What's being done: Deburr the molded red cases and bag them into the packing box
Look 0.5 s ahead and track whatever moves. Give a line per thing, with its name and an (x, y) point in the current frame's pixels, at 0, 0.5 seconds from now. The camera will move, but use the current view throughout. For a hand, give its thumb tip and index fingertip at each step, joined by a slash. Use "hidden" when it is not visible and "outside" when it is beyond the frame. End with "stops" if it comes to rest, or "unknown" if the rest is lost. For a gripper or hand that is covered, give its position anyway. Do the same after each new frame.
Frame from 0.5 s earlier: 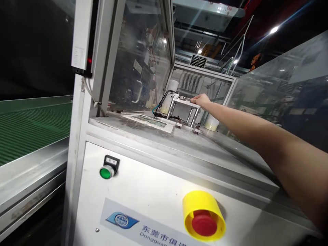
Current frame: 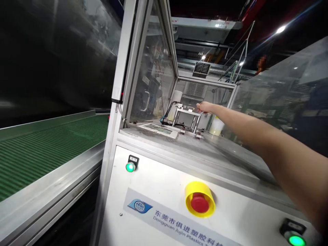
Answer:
right hand: (193, 107)/(196, 109) (266, 135)/(262, 140)

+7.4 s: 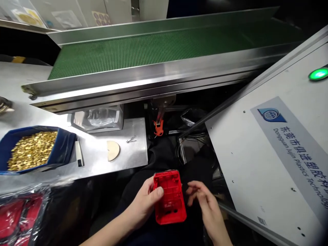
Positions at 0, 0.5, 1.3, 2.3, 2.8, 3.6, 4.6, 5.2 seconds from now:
red and black molded case: (170, 197) (159, 230) (160, 225) (166, 225) (158, 222) (123, 227) (153, 228) (141, 237)
metal nail clipper: (131, 140) (131, 140) (131, 140) (131, 140) (131, 140) (135, 148) (152, 213) (151, 203)
left hand: (164, 189)/(175, 178) (157, 212)/(169, 222) (161, 205)/(171, 217) (166, 204)/(175, 215) (149, 208)/(170, 199) (94, 231)/(138, 196) (147, 228)/(161, 197) (125, 210)/(159, 218)
right hand: (198, 194)/(188, 185) (170, 188)/(163, 198) (172, 186)/(169, 201) (181, 190)/(172, 188) (174, 171)/(170, 174) (134, 151)/(134, 150) (156, 217)/(151, 212) (157, 208)/(153, 203)

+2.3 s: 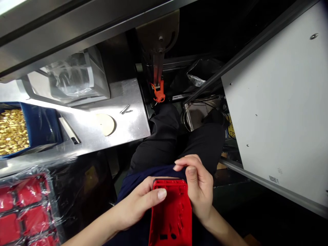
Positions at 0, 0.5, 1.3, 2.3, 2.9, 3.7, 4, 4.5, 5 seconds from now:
red and black molded case: (171, 213) (160, 210) (120, 213) (157, 205) (145, 215) (141, 217) (140, 214) (137, 210) (128, 223)
metal nail clipper: (126, 109) (126, 109) (129, 119) (156, 187) (153, 181) (144, 187) (143, 185) (135, 131) (128, 113)
left hand: (170, 191)/(183, 194) (146, 203)/(174, 176) (76, 231)/(137, 173) (149, 213)/(165, 170) (122, 192)/(163, 192) (121, 188)/(161, 184) (123, 184)/(158, 189) (119, 180)/(159, 184) (105, 195)/(159, 191)
right hand: (189, 169)/(177, 167) (179, 145)/(174, 148) (127, 123)/(128, 122) (160, 192)/(154, 188) (160, 186)/(154, 182) (143, 191)/(145, 188) (146, 187)/(148, 189) (137, 135)/(138, 132) (127, 118)/(129, 111)

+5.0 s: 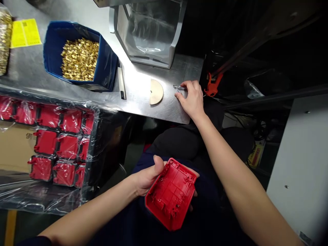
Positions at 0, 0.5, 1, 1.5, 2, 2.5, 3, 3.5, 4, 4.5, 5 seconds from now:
red and black molded case: (171, 194) (176, 187) (175, 190) (175, 191) (179, 186) (208, 158) (209, 159) (206, 175) (203, 169) (206, 177) (204, 172)
left hand: (160, 155)/(200, 179) (167, 148)/(195, 177) (179, 156)/(190, 178) (178, 155)/(189, 179) (175, 147)/(197, 171) (189, 152)/(201, 167) (193, 155)/(201, 163) (204, 182)/(204, 151) (200, 177)/(202, 144) (196, 172)/(203, 157) (196, 170)/(202, 155)
right hand: (176, 93)/(181, 87) (191, 155)/(182, 156) (179, 209)/(171, 195) (181, 205)/(176, 203) (182, 228)/(176, 191) (228, 156)/(216, 154) (228, 159)/(216, 155) (202, 194)/(211, 187) (200, 194)/(204, 170) (211, 211)/(201, 173) (209, 185)/(205, 178)

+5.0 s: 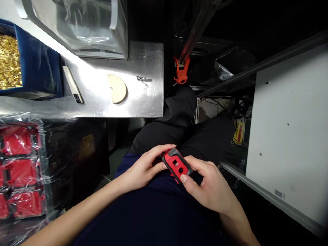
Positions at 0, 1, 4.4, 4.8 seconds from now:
red and black molded case: (177, 165) (178, 165) (181, 179) (171, 175)
left hand: (169, 165)/(175, 147) (170, 165)/(176, 147) (161, 212)/(174, 132) (154, 209)/(176, 142)
right hand: (182, 177)/(178, 171) (183, 176)/(186, 178) (173, 160)/(178, 162) (172, 157)/(173, 159)

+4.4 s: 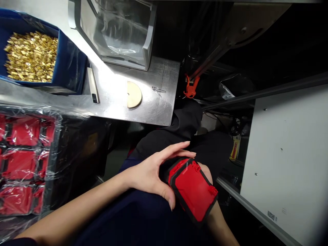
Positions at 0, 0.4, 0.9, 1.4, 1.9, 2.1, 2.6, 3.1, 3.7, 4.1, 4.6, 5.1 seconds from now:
red and black molded case: (191, 189) (182, 184) (169, 184) (171, 186) (171, 185) (171, 185) (171, 185) (171, 185) (171, 187) (169, 182) (160, 155) (130, 153)
left hand: (174, 220)/(189, 144) (173, 215)/(190, 153) (167, 172)/(178, 174) (172, 171)/(178, 172) (174, 170)/(179, 170) (174, 170)/(179, 171) (174, 168)/(180, 170) (175, 172)/(178, 169) (175, 175)/(177, 168) (171, 167)/(177, 167) (142, 133)/(168, 148) (113, 131)/(139, 128)
right hand: (181, 170)/(186, 172) (179, 166)/(180, 168) (188, 174)/(182, 177) (191, 173)/(189, 181) (192, 173)/(189, 180) (193, 173)/(191, 181) (193, 174)/(192, 181) (193, 174)/(191, 183) (192, 176)/(190, 185) (194, 165)/(194, 169) (180, 150)/(172, 134) (148, 145)/(140, 138)

